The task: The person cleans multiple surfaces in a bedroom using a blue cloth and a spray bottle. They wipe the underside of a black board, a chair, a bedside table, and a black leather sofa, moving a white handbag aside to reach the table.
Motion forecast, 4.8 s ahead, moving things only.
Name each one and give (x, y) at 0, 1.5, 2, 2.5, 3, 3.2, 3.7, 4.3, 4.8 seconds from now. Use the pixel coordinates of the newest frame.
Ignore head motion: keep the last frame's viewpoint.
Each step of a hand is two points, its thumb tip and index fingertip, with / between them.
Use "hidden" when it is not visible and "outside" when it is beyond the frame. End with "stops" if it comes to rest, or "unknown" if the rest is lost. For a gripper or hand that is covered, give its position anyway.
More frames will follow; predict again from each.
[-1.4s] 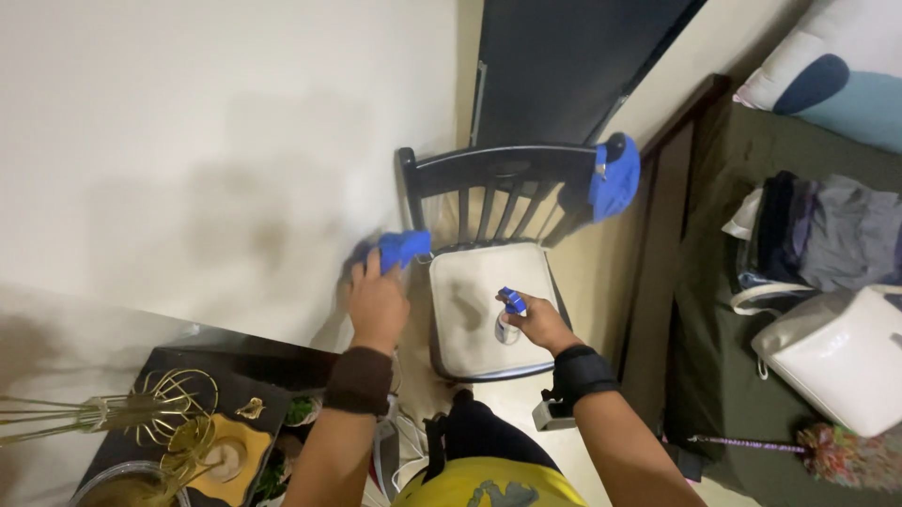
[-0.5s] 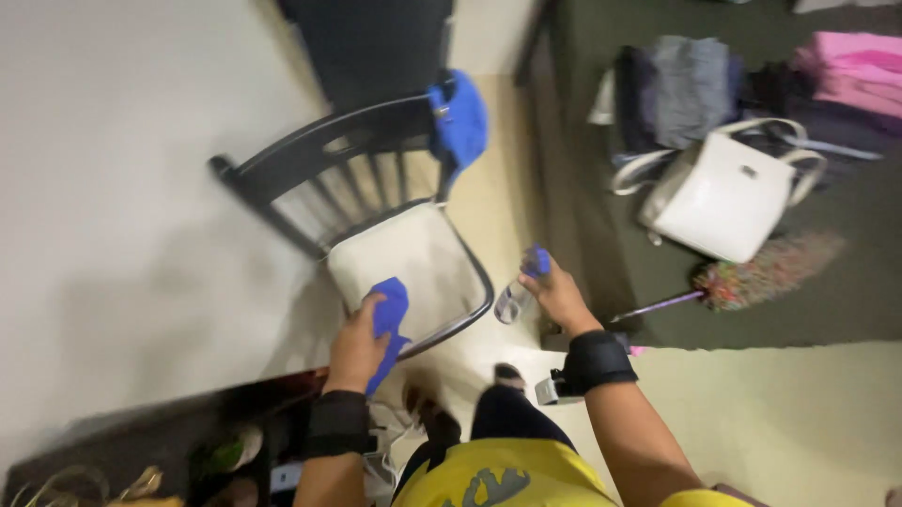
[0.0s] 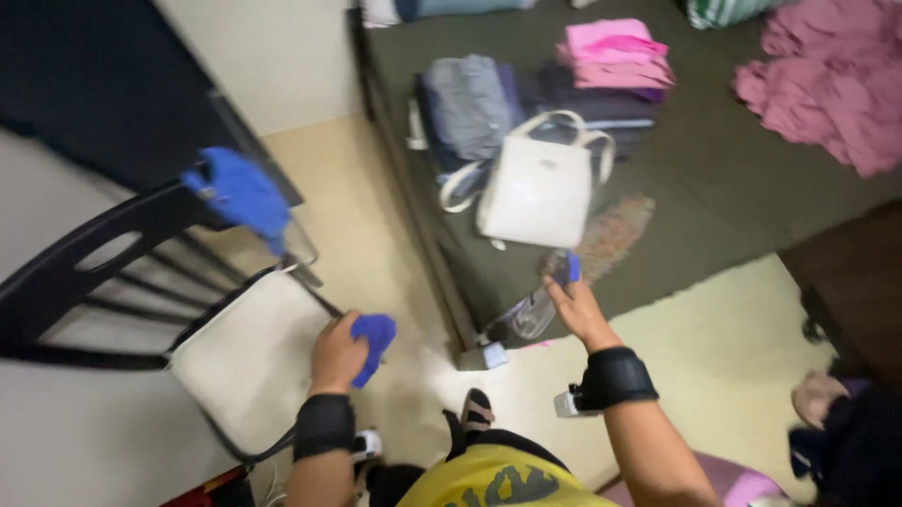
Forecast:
blue cloth: (372, 342) (498, 195) (496, 217) (465, 269) (277, 414) (228, 440) (206, 403) (222, 399) outside
clear spray bottle with blue nozzle: (547, 296) (586, 206) (589, 215) (571, 215) (382, 293) (322, 306) (275, 280) (268, 305) (321, 381)
white handbag: (537, 190) (535, 193) (534, 209) (505, 225) (316, 350) (264, 372) (240, 341) (234, 317) (234, 317)
left hand: (360, 334)/(360, 313) (512, 169)/(496, 173) (505, 195)/(489, 192) (470, 242)/(455, 236) (265, 380)/(252, 380) (212, 409)/(195, 406) (192, 375)/(180, 376) (207, 375)/(212, 382) outside
right hand: (548, 280)/(550, 269) (574, 181)/(586, 186) (577, 195)/(586, 207) (551, 201)/(560, 187) (358, 301)/(361, 274) (298, 316)/(299, 293) (261, 292)/(260, 272) (262, 319)/(275, 306) (331, 389)/(312, 368)

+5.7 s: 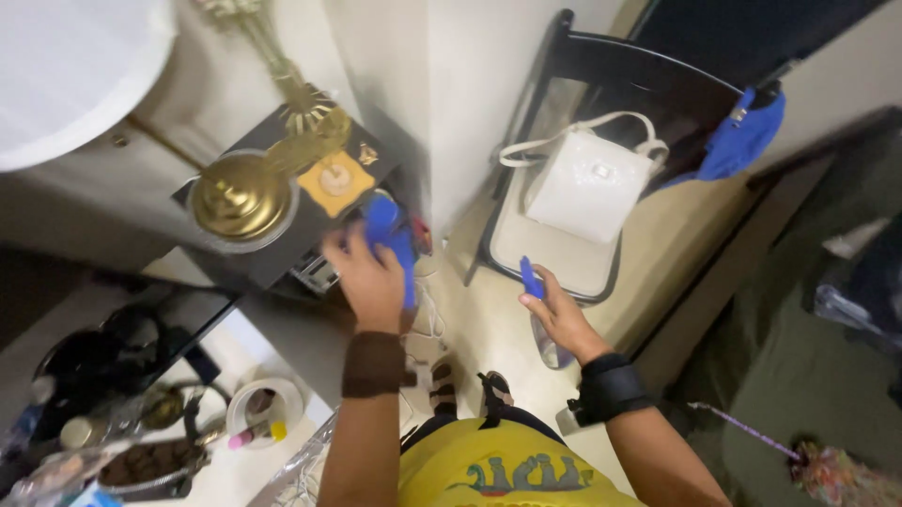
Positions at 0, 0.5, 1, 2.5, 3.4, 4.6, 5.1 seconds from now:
blue cloth: (389, 239) (273, 280) (273, 282) (294, 263) (294, 277) (380, 233) (404, 191)
clear spray bottle with blue nozzle: (544, 318) (443, 292) (411, 272) (428, 273) (426, 283) (463, 256) (486, 208)
left hand: (382, 244)/(367, 219) (291, 267)/(274, 252) (312, 280)/(277, 252) (338, 238)/(308, 219) (325, 270)/(315, 235) (384, 252)/(377, 214) (414, 196)/(380, 168)
right hand: (521, 298)/(532, 267) (412, 285)/(413, 247) (378, 268)/(382, 243) (395, 263)/(394, 236) (389, 273)/(389, 246) (436, 234)/(440, 209) (452, 193)/(448, 176)

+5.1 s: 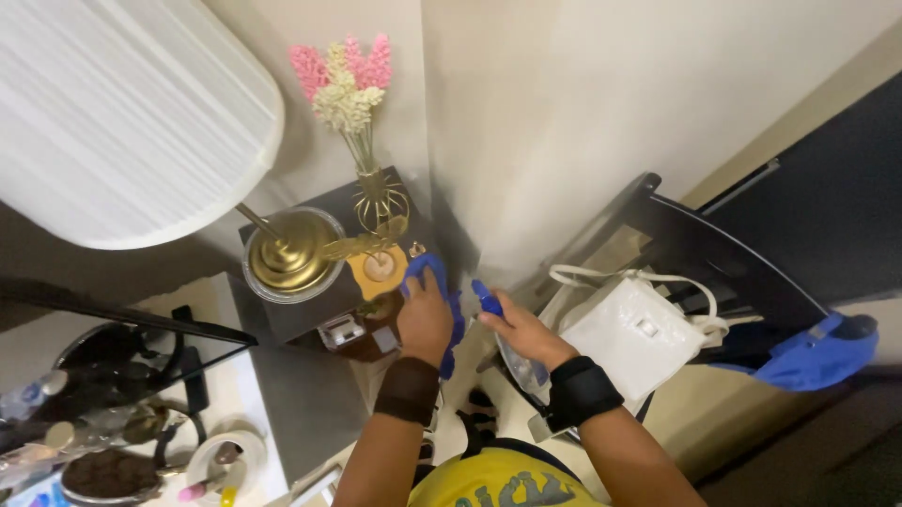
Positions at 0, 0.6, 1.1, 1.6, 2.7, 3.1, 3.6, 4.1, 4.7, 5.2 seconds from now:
blue cloth: (438, 293) (439, 279) (450, 289) (351, 318) (352, 419) outside outside outside outside outside
clear spray bottle with blue nozzle: (510, 341) (523, 333) (522, 332) (509, 337) (427, 416) (398, 465) outside outside outside outside
left hand: (446, 300)/(424, 265) (445, 290)/(434, 259) (444, 289)/(439, 258) (359, 336)/(341, 308) (342, 429)/(355, 415) outside outside outside outside outside
right hand: (481, 316)/(485, 293) (493, 314)/(490, 289) (493, 316)/(490, 292) (479, 328)/(473, 298) (408, 413)/(414, 373) (385, 485)/(385, 433) outside/(369, 502) outside outside outside

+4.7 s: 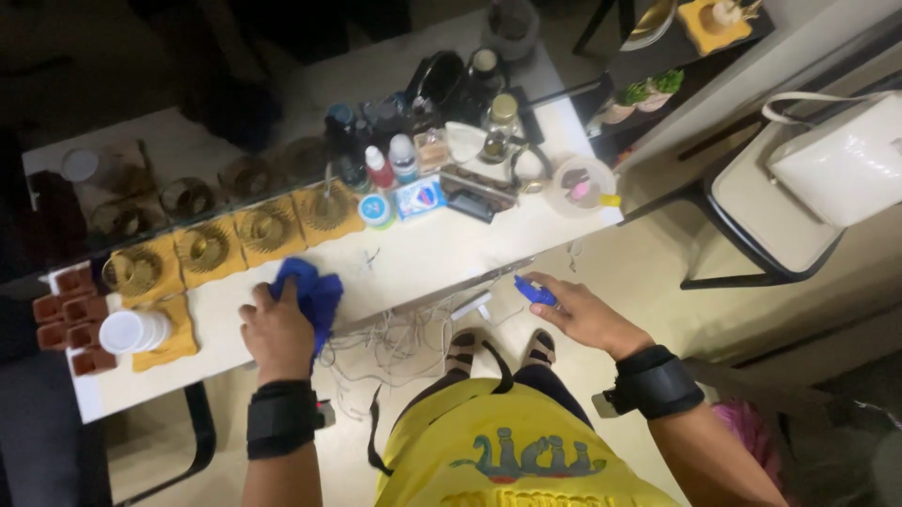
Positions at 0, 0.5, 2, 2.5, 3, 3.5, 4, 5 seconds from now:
blue cloth: (309, 293) (402, 283) (329, 296) (351, 289) (349, 281) (352, 291) (354, 299) (330, 308)
clear spray bottle with blue nozzle: (552, 301) (514, 310) (446, 295) (480, 297) (481, 299) (482, 299) (476, 299) (484, 294)
left hand: (305, 302)/(301, 277) (396, 306)/(407, 263) (333, 307)/(325, 274) (348, 294)/(353, 258) (363, 308)/(359, 251) (363, 298)/(369, 262) (373, 306)/(394, 269) (352, 309)/(366, 284)
right hand: (531, 307)/(524, 276) (488, 314)/(485, 282) (412, 305)/(423, 276) (446, 302)/(448, 263) (449, 308)/(446, 263) (450, 308)/(445, 262) (449, 309)/(448, 262) (455, 304)/(451, 260)

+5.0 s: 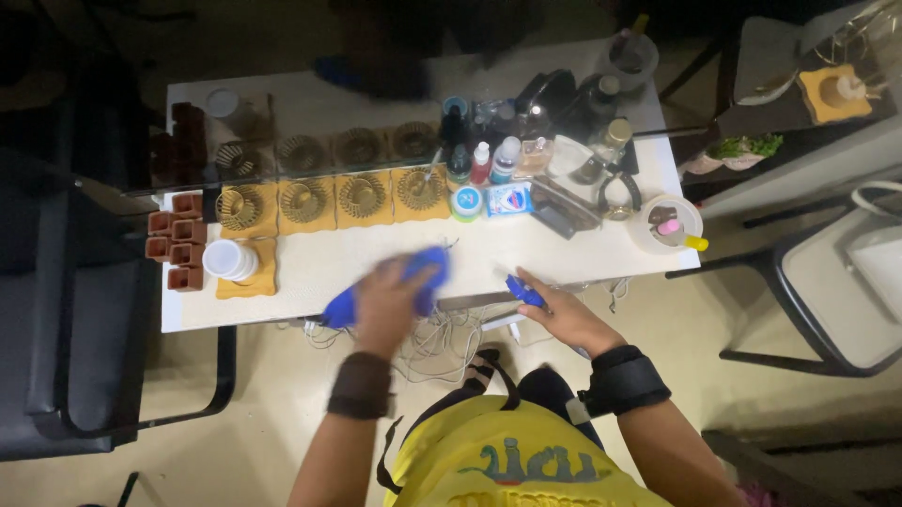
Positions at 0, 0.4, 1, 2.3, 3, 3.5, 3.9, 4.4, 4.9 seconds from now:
blue cloth: (399, 284) (424, 288) (510, 275) (429, 297) (306, 320) (235, 379) (126, 386) (5, 352) (57, 378)
clear spray bottle with blue nozzle: (547, 306) (615, 326) (658, 357) (581, 337) (447, 374) (375, 381) (330, 392) (183, 397) (92, 417)
left hand: (418, 291)/(437, 270) (432, 294)/(464, 272) (537, 303)/(570, 281) (448, 306)/(479, 284) (322, 341)/(348, 335) (222, 393)/(249, 376) (120, 415)/(118, 374) (8, 361)/(23, 330) (47, 396)/(84, 374)
right hand: (517, 309)/(520, 267) (585, 302)/(592, 270) (631, 332)/(637, 307) (547, 320)/(552, 285) (421, 349)/(449, 317) (343, 375)/(365, 330) (290, 388)/(318, 340) (150, 397)/(184, 355) (57, 413)/(101, 370)

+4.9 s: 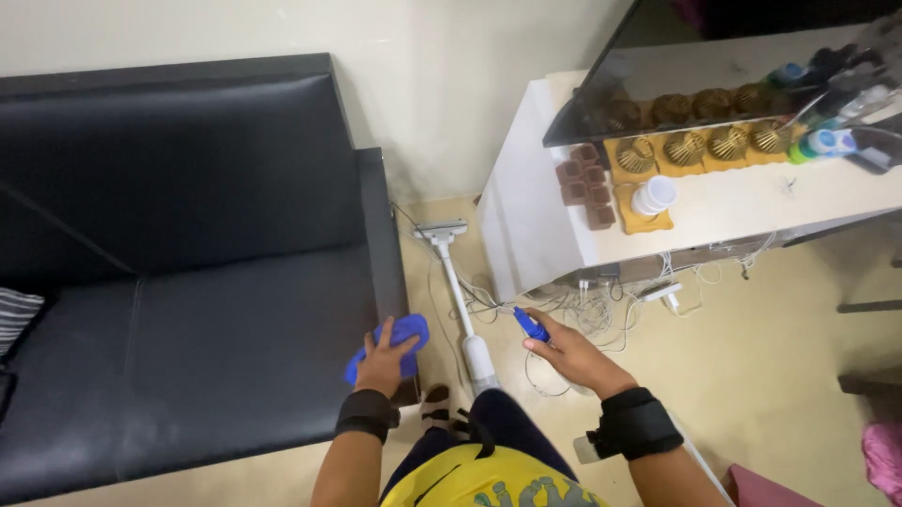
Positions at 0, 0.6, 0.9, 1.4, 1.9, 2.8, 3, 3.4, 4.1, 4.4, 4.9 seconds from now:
blue cloth: (395, 344) (384, 326) (386, 347) (369, 318) (357, 324) (312, 290) (297, 292) (282, 296) (271, 286) (259, 265) (239, 242)
clear spray bottle with blue nozzle: (552, 345) (577, 391) (564, 380) (530, 375) (469, 357) (441, 366) (433, 359) (423, 382) (410, 330) (386, 344) (352, 435)
left hand: (390, 361)/(418, 338) (394, 328)/(413, 313) (392, 350)/(411, 337) (393, 312)/(406, 310) (375, 324)/(393, 325) (316, 295)/(330, 289) (299, 303)/(316, 297) (284, 300)/(305, 294) (266, 305)/(296, 281) (244, 288)/(279, 258) (228, 259)/(257, 247)
right hand: (525, 343)/(526, 309) (550, 374)/(552, 349) (539, 363)/(542, 337) (502, 349)/(513, 328) (445, 333)/(459, 312) (416, 341)/(435, 321) (409, 335)/(428, 319) (399, 358)/(414, 340) (389, 298)/(409, 281) (364, 313)/(387, 302) (349, 396)/(378, 384)

